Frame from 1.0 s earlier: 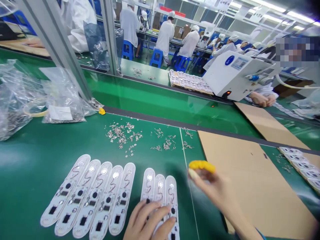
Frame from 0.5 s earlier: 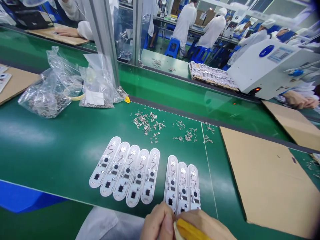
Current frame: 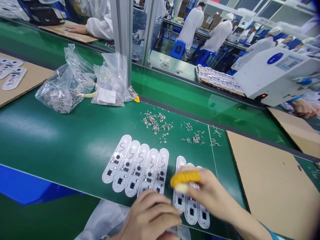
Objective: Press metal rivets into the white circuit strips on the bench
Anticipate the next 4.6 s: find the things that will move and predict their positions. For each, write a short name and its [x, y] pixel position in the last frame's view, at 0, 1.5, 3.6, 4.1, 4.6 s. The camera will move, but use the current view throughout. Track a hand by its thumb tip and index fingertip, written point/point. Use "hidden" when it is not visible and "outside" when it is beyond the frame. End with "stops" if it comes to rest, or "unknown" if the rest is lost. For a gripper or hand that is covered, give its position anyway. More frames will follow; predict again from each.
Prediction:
white circuit strip: [161, 173] [169, 183] [173, 183] stops
left hand: [179, 228]/[178, 215] [196, 234]/[192, 188] unknown

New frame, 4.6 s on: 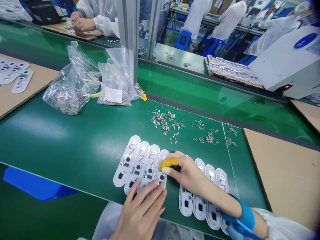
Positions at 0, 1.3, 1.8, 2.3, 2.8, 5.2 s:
white circuit strip: [150, 170] [150, 170] [150, 170] [150, 170] [150, 170] [170, 174]
white circuit strip: [161, 175] hidden hidden [177, 186] stops
right hand: [163, 168]/[157, 171] [238, 146]/[232, 146] [235, 146]/[232, 148] unknown

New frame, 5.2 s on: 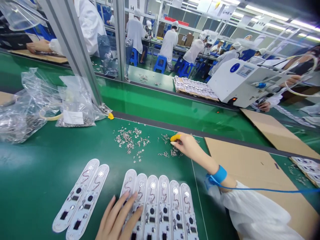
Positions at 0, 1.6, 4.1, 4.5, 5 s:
white circuit strip: [125, 200] [121, 210] stops
right hand: [173, 142]/[170, 142] [57, 219]/[66, 224] [26, 239]/[47, 236] [90, 179]/[81, 185] [87, 177]/[76, 186]

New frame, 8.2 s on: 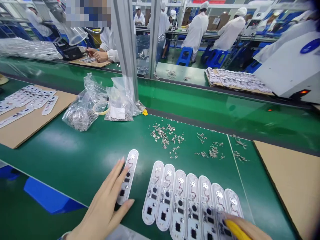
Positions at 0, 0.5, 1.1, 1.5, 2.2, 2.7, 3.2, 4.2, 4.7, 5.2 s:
white circuit strip: [127, 177] [136, 176] [134, 176] stops
white circuit strip: [153, 193] [153, 193] [143, 186] stops
white circuit strip: [166, 197] [166, 197] [156, 192] [154, 194] stops
white circuit strip: [178, 204] [178, 204] [168, 198] [166, 202] stops
white circuit strip: [193, 208] [193, 208] [182, 202] [179, 207] stops
white circuit strip: [207, 210] [207, 210] [195, 203] [194, 206] stops
white circuit strip: [221, 217] [221, 217] [210, 209] [207, 211] stops
white circuit strip: [236, 219] [230, 215] [223, 210] [220, 213] stops
left hand: [129, 192]/[129, 166] [143, 197]/[141, 169] [153, 214]/[152, 174] [155, 217]/[149, 176] unknown

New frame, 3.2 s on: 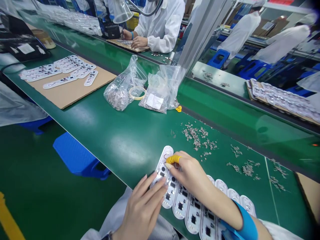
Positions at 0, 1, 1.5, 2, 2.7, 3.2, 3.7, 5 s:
small metal rivet: hidden hidden hidden hidden hidden [201, 163] [208, 219] [176, 171]
left hand: [156, 196]/[168, 187] [157, 195]/[169, 186] [156, 195]/[169, 186] [161, 203]/[175, 195] [171, 220]/[187, 219] [188, 225]/[201, 224] [210, 212]/[199, 231] [172, 206]/[181, 203]
right hand: [171, 162]/[169, 169] [212, 163]/[206, 163] [208, 161]/[206, 161] [206, 161]/[204, 160] [205, 160]/[201, 158] [204, 164]/[203, 167] [218, 224]/[213, 217] [183, 173]/[180, 177]

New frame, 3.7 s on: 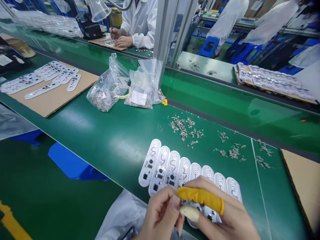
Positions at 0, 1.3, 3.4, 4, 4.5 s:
small metal rivet: [180, 202] [162, 164] hidden hidden hidden
small metal rivet: hidden hidden [179, 199] [178, 208] [180, 173]
left hand: [180, 196]/[177, 214] [156, 196]/[167, 192] [174, 213]/[177, 232] [177, 210]/[175, 229] [178, 216]/[184, 213]
right hand: [185, 205]/[182, 200] [169, 164]/[166, 168] [181, 195]/[181, 204] [173, 207]/[176, 216] [184, 170]/[182, 176]

